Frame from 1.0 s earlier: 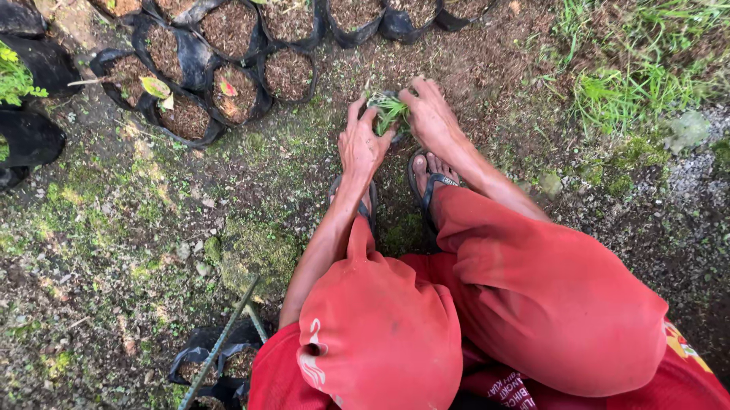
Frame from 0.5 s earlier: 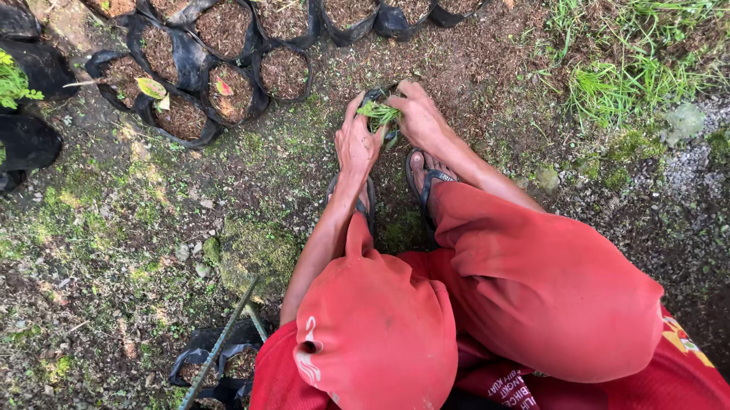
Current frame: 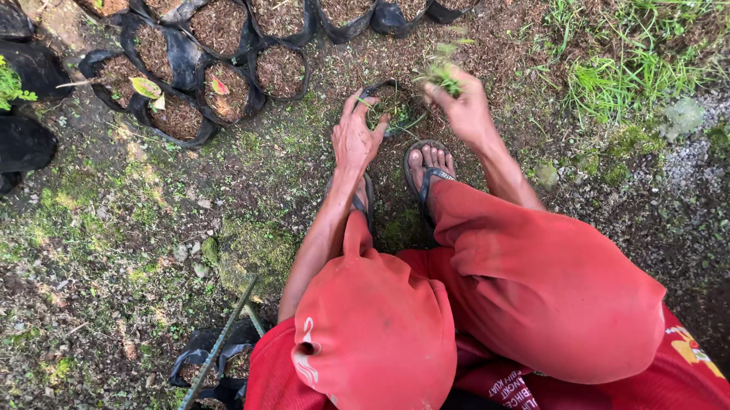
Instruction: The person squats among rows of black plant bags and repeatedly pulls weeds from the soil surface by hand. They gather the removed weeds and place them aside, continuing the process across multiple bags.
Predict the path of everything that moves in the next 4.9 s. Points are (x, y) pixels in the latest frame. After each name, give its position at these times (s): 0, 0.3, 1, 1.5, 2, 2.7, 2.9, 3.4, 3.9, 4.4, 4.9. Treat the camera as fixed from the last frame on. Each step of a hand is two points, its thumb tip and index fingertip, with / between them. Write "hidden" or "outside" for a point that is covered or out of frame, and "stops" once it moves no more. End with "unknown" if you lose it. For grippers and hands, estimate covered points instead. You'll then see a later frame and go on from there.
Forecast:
small black plant bag with soil: (389, 108) (389, 115) (395, 107) (393, 100) (388, 93) (387, 95) (386, 95) (381, 93) (394, 99) (397, 107) (400, 113)
bunch of green weeds: (446, 77) (390, 112) (419, 104) (433, 67) (437, 75) (413, 72) (411, 74) (387, 74) (421, 73) (411, 100) (442, 77)
left hand: (383, 121)/(371, 102) (383, 118)/(382, 99) (379, 114)/(381, 96) (379, 121)/(378, 90) (380, 103)/(378, 87) (372, 104)/(360, 92) (382, 88)/(372, 59) (381, 100)/(371, 83) (387, 102)/(380, 64) (381, 94)/(379, 84) (377, 100)/(367, 102)
right hand: (419, 94)/(418, 94) (412, 127)/(404, 112) (421, 103)/(410, 93) (412, 81)/(411, 75) (409, 92)/(410, 85) (400, 78)/(400, 79) (398, 89)/(394, 84) (397, 80)/(397, 67) (410, 87)/(422, 79) (424, 102)/(418, 87) (426, 89)/(430, 83)

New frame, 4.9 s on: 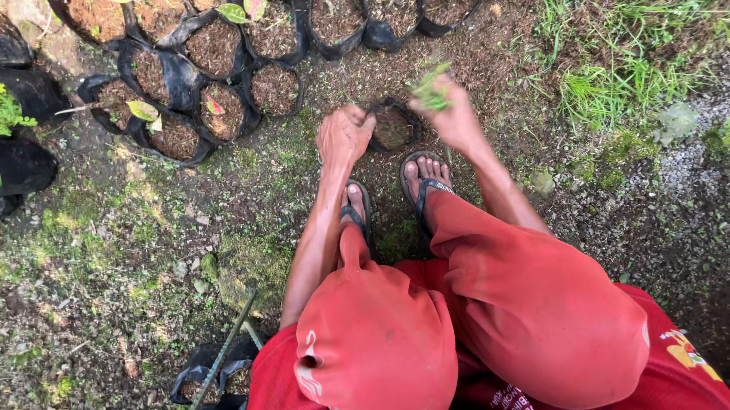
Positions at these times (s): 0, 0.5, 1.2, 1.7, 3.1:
small black plant bag with soil: (392, 126) (382, 128) (375, 100) (378, 113) (338, 92)
bunch of green weeds: (431, 91) (395, 89) hidden hidden hidden
left hand: (369, 115)/(359, 117) (365, 110)/(363, 95) (370, 125)/(365, 137) (370, 114)/(353, 99) (75, 144)/(85, 140)
right hand: (416, 103)/(420, 97) (387, 105)/(388, 101) (478, 98)/(497, 77) (392, 108)/(390, 98) (375, 101)/(373, 107)

